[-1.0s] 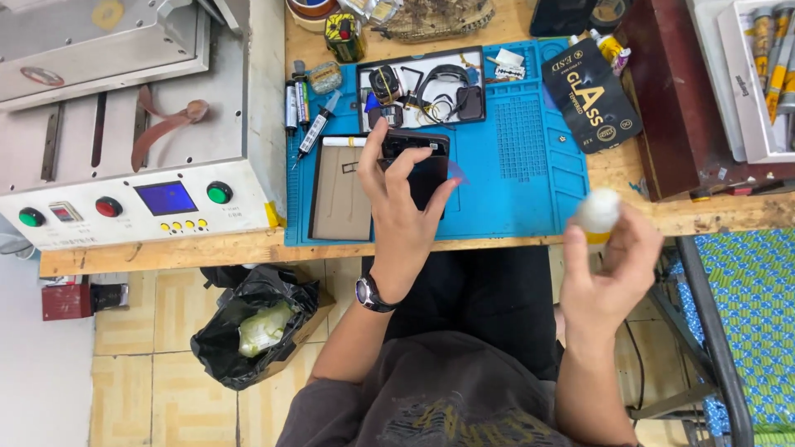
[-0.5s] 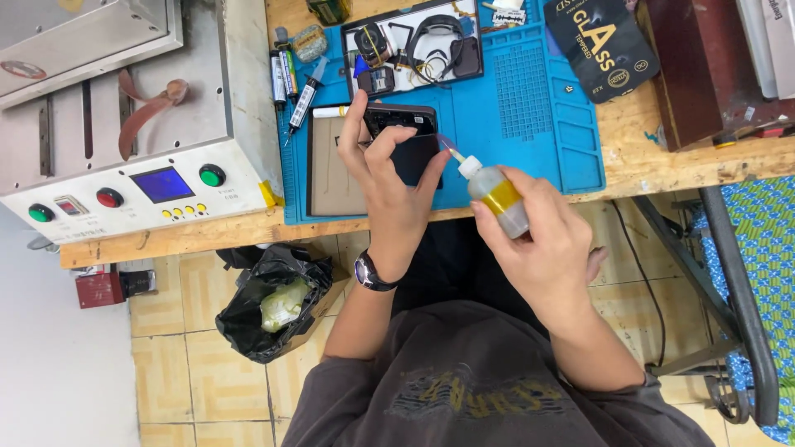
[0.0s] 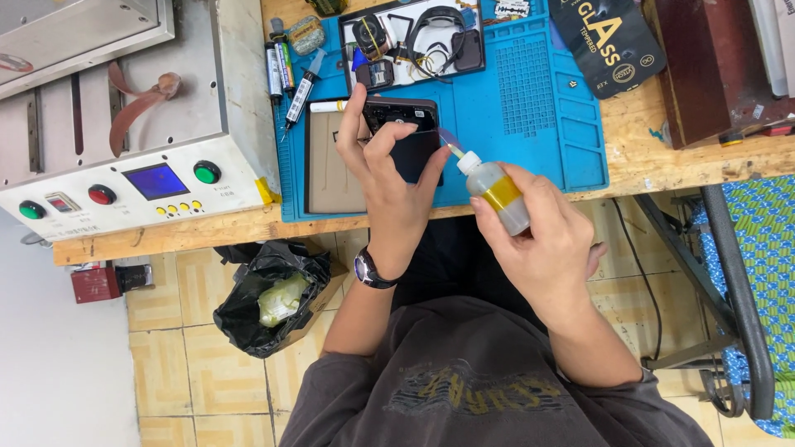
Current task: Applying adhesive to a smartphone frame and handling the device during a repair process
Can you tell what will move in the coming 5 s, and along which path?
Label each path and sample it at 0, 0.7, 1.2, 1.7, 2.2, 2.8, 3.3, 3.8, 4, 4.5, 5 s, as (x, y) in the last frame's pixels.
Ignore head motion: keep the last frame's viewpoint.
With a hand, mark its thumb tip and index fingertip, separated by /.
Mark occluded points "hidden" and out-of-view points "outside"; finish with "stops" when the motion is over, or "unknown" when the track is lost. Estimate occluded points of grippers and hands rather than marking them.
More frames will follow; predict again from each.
clear squeeze bottle with yellow tape band: (499, 195) (665, 157) stops
black opened smartphone: (405, 134) (401, 137) (398, 141) (402, 139) (398, 143) (394, 160) (398, 160) (400, 158) stops
left hand: (443, 140)/(412, 128) (445, 145)/(409, 137) (439, 148)/(406, 141) (440, 151)/(403, 145) (438, 174)/(396, 154) (423, 167)/(401, 164) (423, 175)/(402, 163) (424, 175)/(404, 159) (424, 173)/(404, 158) (424, 173)/(407, 156) (426, 173)/(408, 149)
right hand: (479, 197)/(504, 168) (644, 160)/(694, 156) (450, 171)/(460, 141) (442, 143)/(439, 143) (441, 153)/(436, 149) (437, 174)/(439, 173) (438, 174)/(440, 178) (445, 170)/(443, 176) stops

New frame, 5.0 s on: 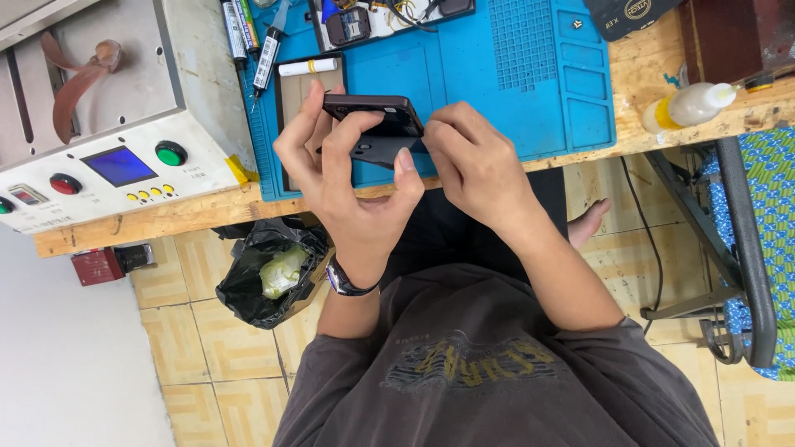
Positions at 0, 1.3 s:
black opened smartphone: (375, 123) (366, 136)
left hand: (399, 144)/(378, 117) (382, 160)/(370, 123)
right hand: (427, 136)/(428, 141) (440, 132)/(434, 93)

